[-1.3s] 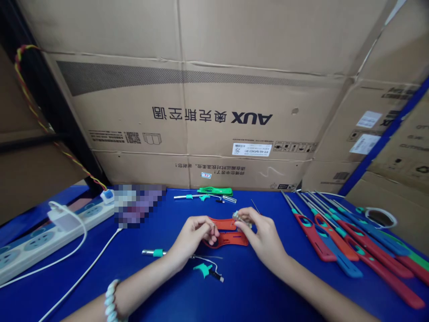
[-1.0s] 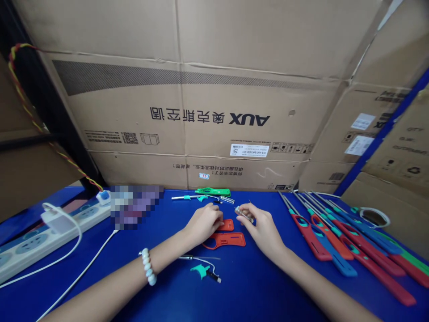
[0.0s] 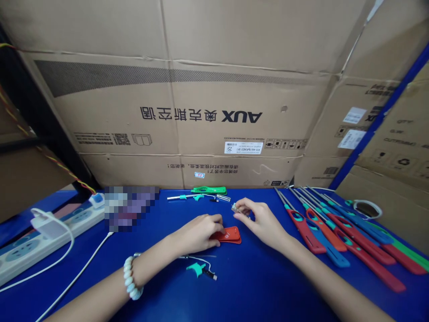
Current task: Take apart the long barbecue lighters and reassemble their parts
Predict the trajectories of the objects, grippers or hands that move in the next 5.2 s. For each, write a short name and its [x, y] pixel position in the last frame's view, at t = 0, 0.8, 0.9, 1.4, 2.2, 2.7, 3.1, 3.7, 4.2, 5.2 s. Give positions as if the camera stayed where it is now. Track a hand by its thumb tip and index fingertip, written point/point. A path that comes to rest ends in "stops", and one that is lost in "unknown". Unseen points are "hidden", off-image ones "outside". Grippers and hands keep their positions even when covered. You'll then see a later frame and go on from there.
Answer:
red lighter shell half: [225, 233] [212, 200] [207, 202] stops
red lighter shell half: [227, 239] [214, 203] [209, 205] stops
clear fuel tank: [241, 210] [232, 217] [230, 220] [226, 212] stops
metal nozzle tube with wired igniter: [188, 257] [188, 257] [188, 257] [186, 223] [194, 211] [182, 213] stops
green plastic trigger: [196, 267] [196, 267] [196, 267] [196, 267] [196, 267] [201, 223] [199, 217] stops
blue barbecue lighter body: [328, 245] [328, 245] [328, 245] [328, 245] [328, 245] [321, 236] [317, 230] [316, 231] [214, 244] [226, 236]
left hand: [219, 245]/[223, 239] [209, 223]/[208, 218] [198, 246]/[196, 236] [183, 223]/[183, 226] [195, 233]/[191, 226] [196, 219]/[198, 224] [193, 212]/[195, 216] [194, 216]/[194, 219] [207, 240]/[202, 243] [192, 228]/[186, 227]
right hand: [235, 215]/[235, 212] [233, 221]/[230, 218] [232, 222]/[229, 220] [233, 217]/[226, 213] [248, 200]/[245, 200] [292, 199]/[291, 201] [288, 203]/[292, 203] [295, 187]/[297, 187] [221, 248]/[221, 245] [232, 243]/[221, 228]

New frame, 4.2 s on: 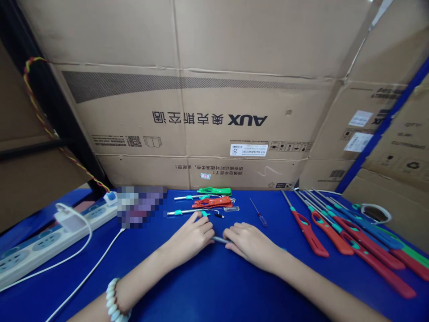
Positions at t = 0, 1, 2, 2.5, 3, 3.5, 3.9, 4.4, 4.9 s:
small red-handled screwdriver: [260, 216] [260, 216] [267, 195] [247, 219] [247, 222] [247, 222] [244, 223] stops
blue barbecue lighter body: [221, 241] [233, 234] [226, 245] [226, 245] [226, 245] [226, 243] [223, 241] [226, 245] [226, 245]
left hand: [213, 237]/[209, 241] [199, 226]/[193, 225] [218, 255]/[230, 245] [217, 252]/[229, 244] [218, 252]/[230, 244] [219, 251]/[230, 244] [211, 242]/[227, 240] [215, 247]/[230, 243] [215, 247]/[231, 242]
right hand: [227, 246]/[227, 243] [238, 240]/[227, 227] [262, 193]/[266, 194] [246, 219]/[246, 220] [245, 216]/[240, 215] [249, 218]/[241, 220] [248, 220]/[234, 218] [240, 218]/[245, 211] [246, 210]/[246, 212]

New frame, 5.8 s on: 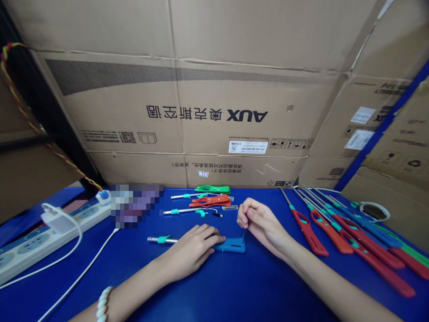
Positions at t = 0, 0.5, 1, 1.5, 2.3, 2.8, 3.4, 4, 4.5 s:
small red-handled screwdriver: [245, 225] [245, 221] [244, 219] [244, 218] [243, 217] [241, 218] [240, 217] [245, 205] [253, 205]
right hand: [247, 210]/[246, 215] [248, 203]/[239, 213] [246, 208]/[239, 209] [248, 205]/[243, 211] [247, 204]/[245, 208] [247, 204]/[241, 207] [246, 206]/[248, 204] [251, 200]/[248, 204] [249, 223]/[247, 225]

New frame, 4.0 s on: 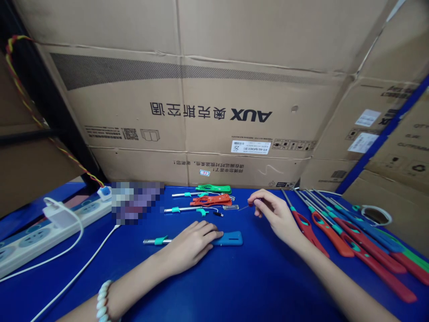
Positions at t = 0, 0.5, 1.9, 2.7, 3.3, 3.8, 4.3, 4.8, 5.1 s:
small red-handled screwdriver: [251, 205] [256, 205] [256, 214] stops
blue barbecue lighter body: [223, 239] [222, 239] [224, 245] [216, 254] [216, 256] [217, 255] [217, 258] [222, 260] [222, 260]
blue lighter shell half: hidden hidden hidden hidden hidden hidden [215, 251] [220, 242] [220, 238]
left hand: [212, 243]/[225, 238] [211, 244]/[225, 237] [211, 247]/[227, 238] [204, 269]/[205, 260] [205, 275]/[204, 262] [205, 273]/[206, 261] [205, 279]/[204, 266] [209, 240]/[210, 235] [202, 233]/[205, 229]
right hand: [253, 200]/[249, 204] [250, 223]/[248, 225] [236, 229]/[235, 228] [223, 257]/[221, 249] [223, 265]/[222, 251] [225, 262]/[225, 253] [228, 258]/[230, 255] [231, 230]/[227, 225] [252, 222]/[245, 224]

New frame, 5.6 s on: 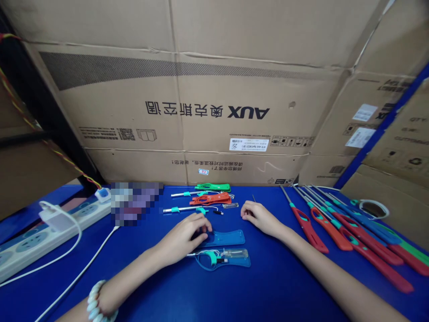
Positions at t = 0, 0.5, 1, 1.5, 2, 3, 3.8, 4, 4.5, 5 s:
blue barbecue lighter body: [223, 259] [223, 259] [222, 258] [221, 246] [223, 244] [221, 245] [216, 246] [217, 245] [218, 247] [221, 247]
metal nozzle tube with wired igniter: [191, 255] [191, 255] [173, 249] [156, 244] [161, 243] [160, 243] [196, 240] [197, 240] [197, 260] [197, 260]
green plastic trigger: [212, 257] [212, 257] [212, 256] [212, 243] [202, 279] stops
clear fuel tank: [235, 253] [235, 253] [232, 253] [231, 241] [231, 240] [228, 240] [227, 233] [228, 232] [224, 241] [226, 238]
left hand: [207, 233]/[211, 235] [208, 239]/[213, 236] [210, 257]/[206, 254] [208, 236]/[203, 241] [212, 249]/[213, 252] [208, 252]/[215, 240] [194, 244]/[201, 241] [191, 241]/[195, 244] [213, 245]/[213, 247] [215, 246]/[211, 257]
right hand: [246, 215]/[244, 219] [231, 228]/[233, 235] [231, 271]/[230, 253] [232, 252]/[232, 241] [233, 251]/[232, 238] [235, 239]/[232, 241] [230, 239]/[228, 238] [231, 241]/[229, 238] [229, 247]/[228, 246] [227, 238]/[232, 239]

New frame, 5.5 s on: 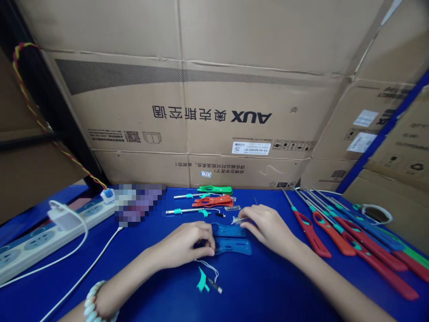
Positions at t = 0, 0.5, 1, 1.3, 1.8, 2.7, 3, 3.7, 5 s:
blue barbecue lighter body: [230, 247] [231, 247] [231, 247] [231, 247] [231, 247] [231, 247] [231, 247] [231, 228] [218, 218]
blue lighter shell half: [227, 231] [227, 231] [227, 231] [227, 231] [227, 231] [236, 228] [235, 224] [233, 222] [218, 215]
metal nozzle tube with wired igniter: [199, 261] [199, 261] [199, 261] [199, 261] [199, 261] [199, 261] [199, 261] [199, 261] [200, 230]
clear fuel tank: [240, 220] [231, 238] [229, 238] [229, 235] [263, 199] [256, 205] [256, 205] [255, 205] [236, 231]
left hand: [218, 251]/[214, 255] [228, 240]/[221, 253] [226, 238]/[220, 247] [225, 238]/[219, 246] [224, 224]/[221, 236] [229, 232]/[230, 232] [227, 233]/[228, 229] [222, 232]/[225, 229] [195, 228]/[193, 233]
right hand: [243, 222]/[243, 222] [232, 237]/[235, 241] [233, 237]/[227, 237] [233, 236]/[229, 240] [256, 204]/[257, 204] [250, 208]/[250, 206] [251, 207]/[250, 206] [249, 209]/[249, 208] [240, 223]/[243, 226]

